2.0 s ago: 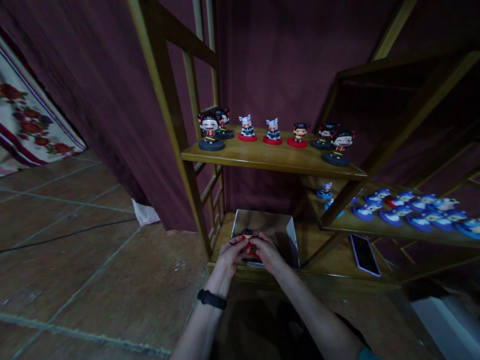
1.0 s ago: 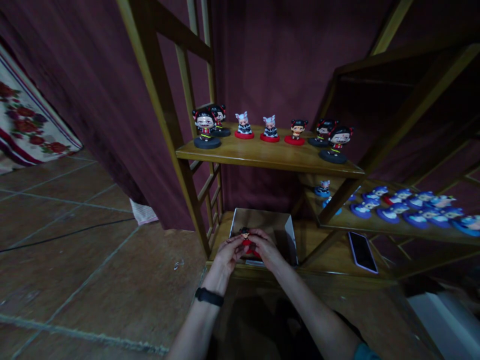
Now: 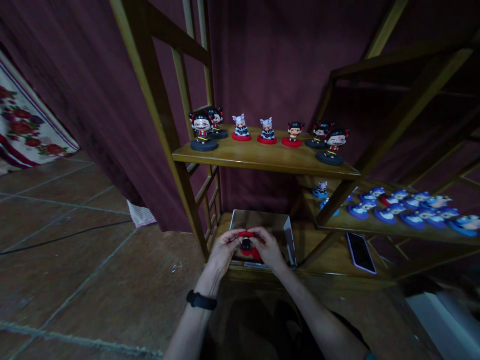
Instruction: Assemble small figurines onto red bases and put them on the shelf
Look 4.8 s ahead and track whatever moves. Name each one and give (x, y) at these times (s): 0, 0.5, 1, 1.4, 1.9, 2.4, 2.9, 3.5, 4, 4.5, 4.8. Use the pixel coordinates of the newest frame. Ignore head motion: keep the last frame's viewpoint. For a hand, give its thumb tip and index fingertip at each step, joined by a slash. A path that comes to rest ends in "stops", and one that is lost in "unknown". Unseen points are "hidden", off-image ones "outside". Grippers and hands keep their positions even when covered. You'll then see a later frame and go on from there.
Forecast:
small black-haired figurine with red base: (246, 241) (246, 236) (247, 234) (246, 236) (258, 280) (284, 321) (276, 290) (241, 251) (243, 258) (247, 258) (258, 255)
left hand: (244, 240)/(244, 231) (243, 238)/(244, 234) (244, 240)/(242, 232) (246, 244)/(242, 238) (263, 291)/(256, 277) (287, 336)/(275, 309) (268, 309)/(259, 275) (236, 276)/(234, 249) (241, 280)/(232, 255) (252, 275)/(245, 247) (260, 279)/(256, 250)
right hand: (252, 239)/(249, 234) (249, 239)/(249, 233) (249, 238)/(249, 233) (246, 243)/(245, 239) (264, 286)/(258, 280) (294, 332)/(281, 318) (294, 320)/(274, 280) (263, 274)/(249, 249) (255, 274)/(245, 252) (260, 269)/(253, 250) (262, 268)/(259, 247)

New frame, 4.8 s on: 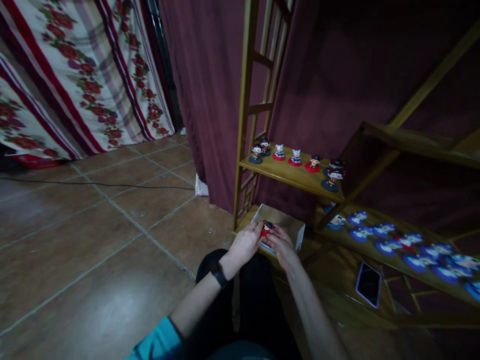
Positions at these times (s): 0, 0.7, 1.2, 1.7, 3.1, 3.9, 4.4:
small black-haired figurine with red base: (267, 228) (273, 239) (268, 241) (260, 237) (261, 244) (260, 240) (262, 239)
left hand: (264, 238)/(267, 225) (263, 241)/(271, 230) (264, 249)/(268, 234) (264, 246)/(262, 240) (264, 249)/(264, 239) (258, 243)/(260, 238) (260, 241)/(260, 232)
right hand: (267, 235)/(269, 225) (267, 243)/(270, 230) (267, 245)/(269, 234) (264, 243)/(263, 234) (261, 250)/(261, 238) (263, 245)/(262, 237) (261, 243)/(259, 232)

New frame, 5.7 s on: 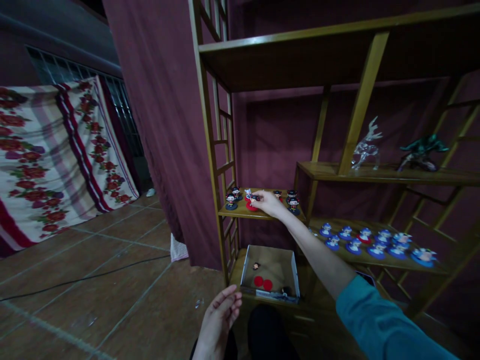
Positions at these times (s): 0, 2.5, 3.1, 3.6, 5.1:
small black-haired figurine: (286, 292) (286, 292) (286, 292) hidden (279, 273)
left hand: (236, 298)/(234, 288) (235, 319)/(233, 311) (253, 324)/(251, 314) (245, 320)/(241, 312) (251, 306)/(249, 304)
right hand: (252, 204)/(250, 197) (277, 233)/(269, 227) (294, 278)/(287, 276) (283, 289)/(283, 287) (276, 276)/(275, 274)

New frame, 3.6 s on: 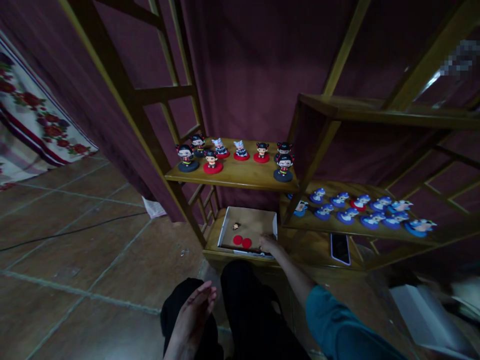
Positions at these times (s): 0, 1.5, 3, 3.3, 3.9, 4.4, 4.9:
small black-haired figurine: hidden (257, 235) (235, 261) (233, 262) (229, 267) (228, 264) (223, 266)
round red base: (247, 243) (251, 240) (222, 264) (223, 265) (223, 266) (222, 264) (218, 267)
left hand: (211, 293)/(210, 282) (220, 279)/(219, 274) (223, 272)/(223, 266) (226, 274)/(226, 267) (225, 274)/(227, 271) (223, 273)/(225, 267) (219, 273)/(220, 271)
right hand: (259, 250)/(260, 249) (253, 239)/(252, 236) (232, 266)/(233, 257) (231, 267)/(231, 257) (232, 271)/(224, 264) (229, 269)/(225, 260) (224, 272)/(217, 263)

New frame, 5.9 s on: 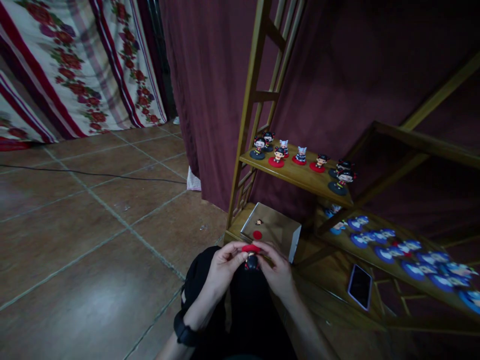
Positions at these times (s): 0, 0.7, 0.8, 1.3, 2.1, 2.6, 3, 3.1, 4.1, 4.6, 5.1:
small black-haired figurine: (252, 260) (258, 246) (258, 247) (263, 248) (275, 252) (274, 251) (274, 250) (271, 246) (242, 256) (243, 252) (242, 250)
round red base: (252, 249) (251, 244) (251, 245) (255, 243) (266, 242) (272, 242) (267, 242) (263, 243) (241, 265) (242, 261) (241, 259)
left hand: (248, 255)/(250, 248) (255, 248)/(256, 241) (255, 249)/(256, 242) (257, 248)/(260, 242) (264, 254)/(270, 250) (270, 258)/(276, 252) (265, 252)/(270, 250) (266, 249)/(267, 250) (241, 260)/(239, 256) (241, 257)/(240, 252) (241, 255)/(241, 249)
right hand: (259, 258)/(254, 245) (260, 251)/(260, 243) (260, 252)/(259, 246) (261, 252)/(261, 246) (271, 257)/(274, 247) (273, 256)/(277, 246) (270, 252)/(272, 245) (269, 250)/(269, 244) (244, 261)/(246, 258) (245, 258)/(246, 256) (243, 256)/(246, 249)

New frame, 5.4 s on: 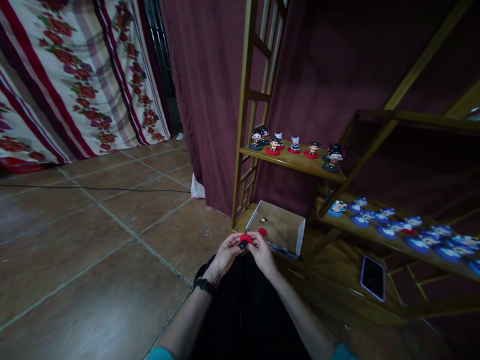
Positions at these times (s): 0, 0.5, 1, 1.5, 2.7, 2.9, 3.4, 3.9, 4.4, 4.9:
small black-haired figurine: (243, 245) (241, 247) (248, 236) (250, 245) hidden hidden (262, 251) (256, 239) (252, 237) (250, 235)
left hand: (244, 245)/(244, 235) (243, 246)/(242, 236) (247, 241)/(246, 238) (249, 248)/(246, 240) (253, 248)/(257, 238) (255, 250)/(257, 239) (255, 252)/(260, 244) (254, 242)/(254, 239) (252, 241)/(251, 238) (251, 240)/(250, 238)
right hand: (247, 244)/(248, 235) (248, 247)/(246, 237) (249, 240)/(252, 240) (251, 248)/(252, 244) (257, 251)/(259, 241) (258, 254)/(260, 242) (261, 254)/(263, 247) (257, 243)/(258, 241) (254, 241)/(255, 241) (252, 240)/(254, 240)

